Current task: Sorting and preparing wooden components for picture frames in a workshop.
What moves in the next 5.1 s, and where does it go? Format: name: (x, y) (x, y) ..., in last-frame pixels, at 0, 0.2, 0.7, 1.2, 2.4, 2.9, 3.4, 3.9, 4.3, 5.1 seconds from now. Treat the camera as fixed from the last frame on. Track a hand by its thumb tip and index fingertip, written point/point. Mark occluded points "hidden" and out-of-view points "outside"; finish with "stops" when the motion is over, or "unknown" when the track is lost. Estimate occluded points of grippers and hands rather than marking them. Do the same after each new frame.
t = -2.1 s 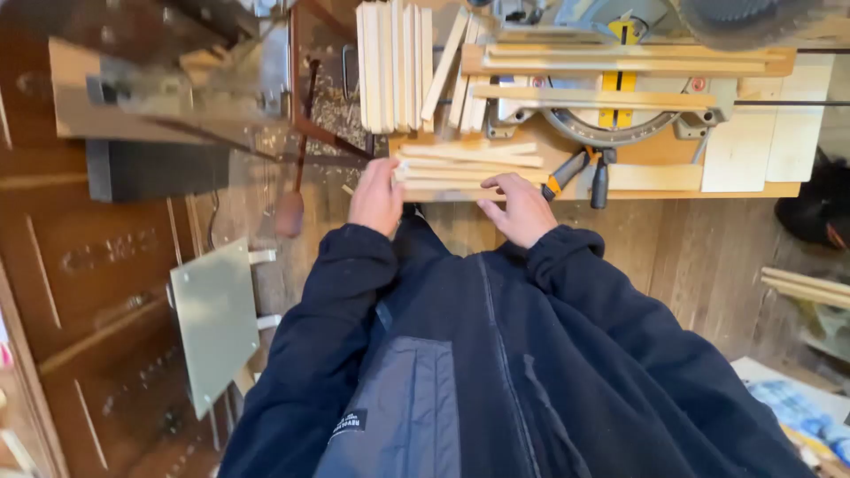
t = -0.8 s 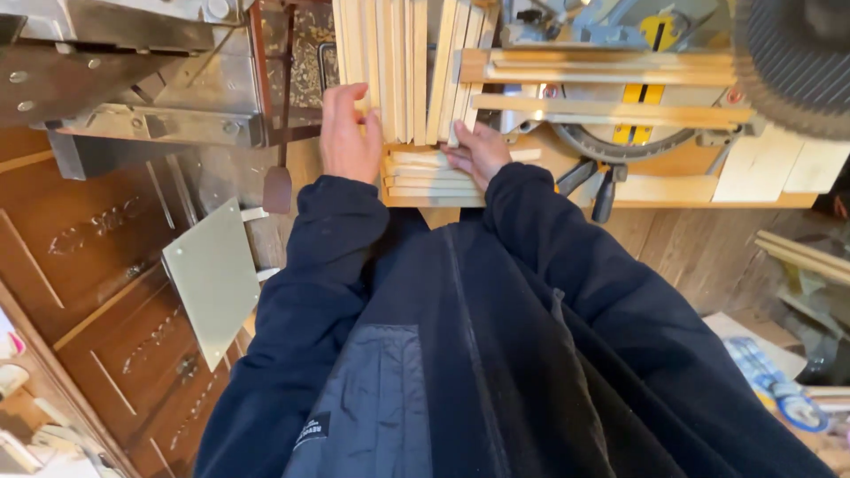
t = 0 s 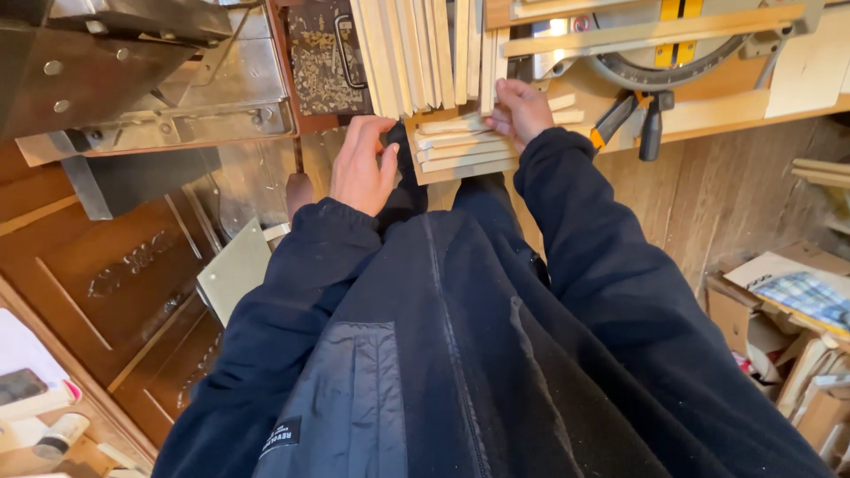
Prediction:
short pale wooden moulding pieces: (493, 69) (488, 69) (489, 109) (711, 182) (825, 76) (825, 76) (825, 76) (825, 76) (825, 76) (845, 50)
short pale wooden moulding pieces: (462, 46) (462, 46) (462, 46) (462, 46) (462, 46) (461, 24) (450, 35) (623, 119) (801, 82) (815, 67)
left hand: (393, 148)/(391, 125) (391, 151)/(389, 127) (403, 156)/(402, 133) (436, 145)/(440, 122) (473, 154)/(470, 134) (384, 94)/(365, 61) (370, 149)/(355, 122) (413, 133)/(403, 107) (515, 144)/(515, 118) (552, 139)/(554, 109)
right hand: (501, 82)/(492, 88) (493, 100)/(482, 105) (486, 154)/(483, 154) (663, 219)/(657, 215) (742, 143)/(738, 146) (450, 69)/(471, 40) (453, 41)/(470, 32) (616, 147)/(623, 137) (769, 123)/(782, 124) (783, 96)/(824, 81)

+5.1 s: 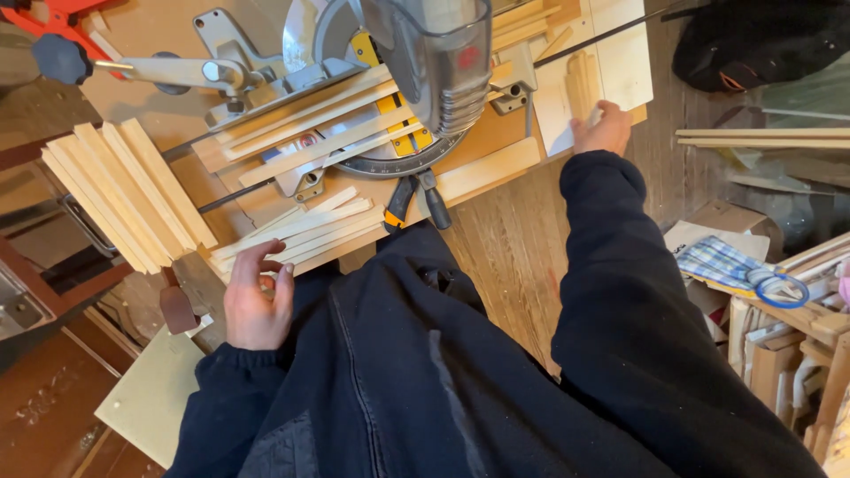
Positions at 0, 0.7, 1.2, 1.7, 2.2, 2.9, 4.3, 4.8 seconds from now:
short pale wooden moulding pieces: (580, 93) (586, 85) (614, 87) hidden hidden hidden hidden hidden
short pale wooden moulding pieces: (591, 93) (598, 82) (628, 83) hidden hidden hidden hidden hidden
left hand: (287, 268)/(276, 244) (277, 273)/(264, 251) (276, 278)/(262, 255) (290, 271)/(274, 251) (268, 277)/(249, 258) (158, 339)/(137, 321) (267, 264)/(255, 241) (266, 281)/(257, 305)
right hand: (574, 123)/(604, 103) (579, 110)/(611, 97) (605, 107)/(622, 106) unknown

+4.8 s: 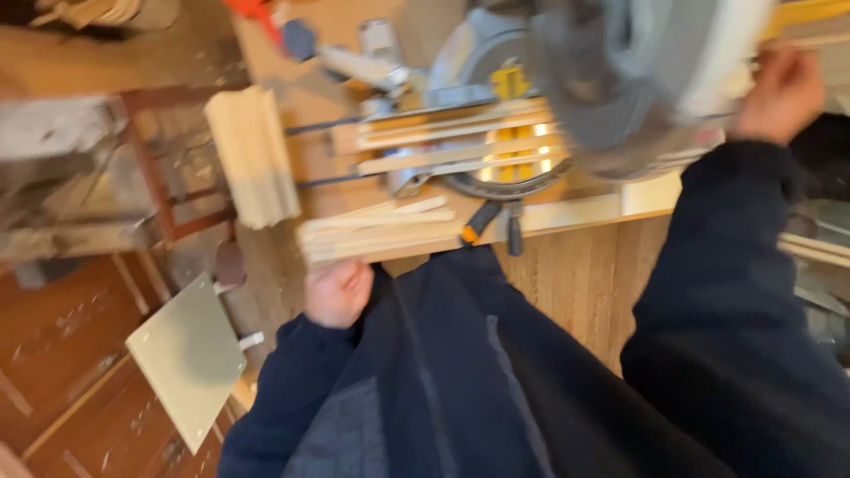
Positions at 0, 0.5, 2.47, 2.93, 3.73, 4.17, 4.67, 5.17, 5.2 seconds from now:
bundle of pale wooden mouldings: (243, 159) (243, 159) (243, 159) (243, 159) (250, 156) (234, 159) (209, 229) (234, 255) (238, 255)
short pale wooden moulding pieces: hidden hidden hidden hidden hidden hidden (272, 212) (330, 233) (333, 234)
left hand: (364, 264)/(351, 284) (290, 287)/(275, 308) (386, 252)/(361, 278) (387, 255)/(362, 282) (252, 311)/(228, 336) (248, 177)/(215, 157) (259, 213)/(271, 198) (286, 245)/(304, 226) (290, 246)/(308, 228)
right hand: (788, 47)/(769, 62) (328, 195)/(336, 180) unknown

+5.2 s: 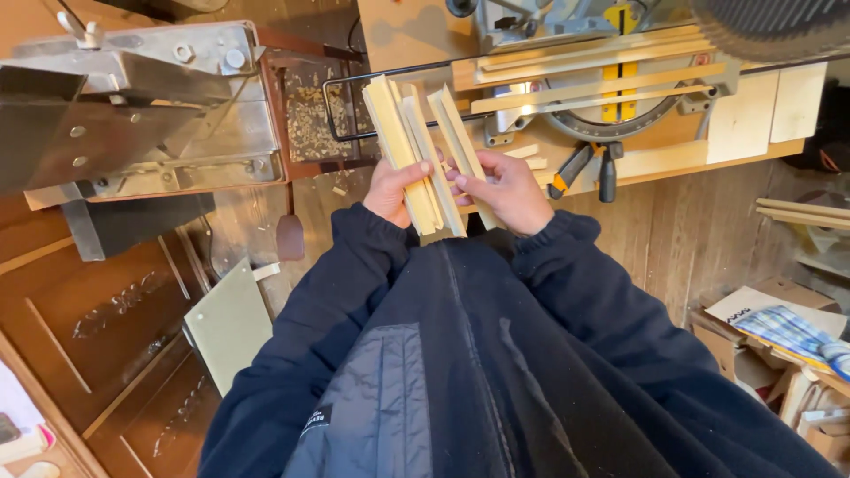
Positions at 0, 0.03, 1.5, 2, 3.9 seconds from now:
bundle of pale wooden mouldings: (406, 157) (412, 156) (529, 145) (499, 199) (567, 150)
short pale wooden moulding pieces: hidden hidden (519, 170) (519, 195) hidden
left hand: (427, 166)/(437, 152) (431, 166)/(441, 154) (511, 173)/(496, 149) (502, 205)/(507, 178) (543, 181)/(529, 168)
right hand: (460, 175)/(451, 163) (464, 176)/(454, 163) outside (520, 194)/(511, 176) outside

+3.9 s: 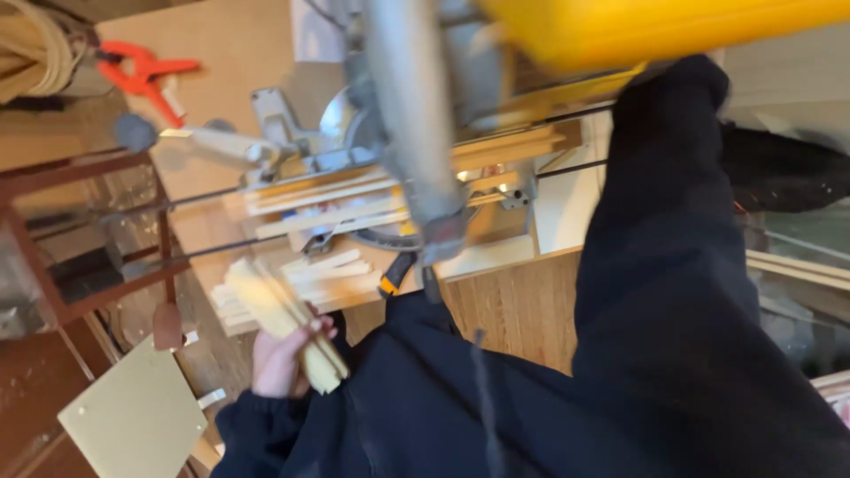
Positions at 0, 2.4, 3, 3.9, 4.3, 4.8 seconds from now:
bundle of pale wooden mouldings: (287, 323) (273, 322) (249, 353) (223, 349) (293, 328) (298, 329)
short pale wooden moulding pieces: hidden hidden (283, 346) (497, 311) hidden hidden
left hand: (313, 326)/(310, 306) (296, 326)/(299, 301) (270, 377)/(290, 338) (250, 363)/(262, 335) (321, 341)/(327, 312) (330, 333)/(333, 306)
right hand: (765, 4)/outside (704, 28)/(697, 27) (285, 333)/(281, 318) (514, 286)/(510, 276) (643, 43)/(646, 24) outside

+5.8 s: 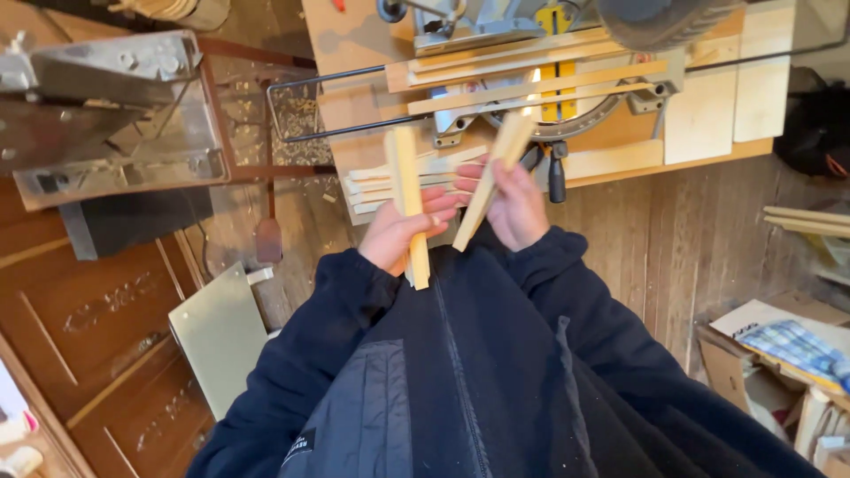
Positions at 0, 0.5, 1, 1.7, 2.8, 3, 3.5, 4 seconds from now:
bundle of pale wooden mouldings: (408, 207) (437, 172) (465, 182) (549, 188) (623, 157) (627, 160) (717, 94) hidden
short pale wooden moulding pieces: (493, 181) (819, 12) hidden hidden hidden hidden hidden hidden
short pale wooden moulding pieces: hidden hidden hidden (581, 187) outside outside outside hidden
left hand: (436, 219)/(445, 190) (454, 180)/(452, 154) (483, 185)/(478, 169) (558, 202)/(568, 188) (643, 172)/(637, 154) (643, 176)/(633, 151) (707, 141)/(695, 92) (687, 161)/(660, 116)
right hand: (495, 164)/(474, 163) outside outside (565, 178)/(551, 169) outside outside (707, 118)/(674, 117) unknown

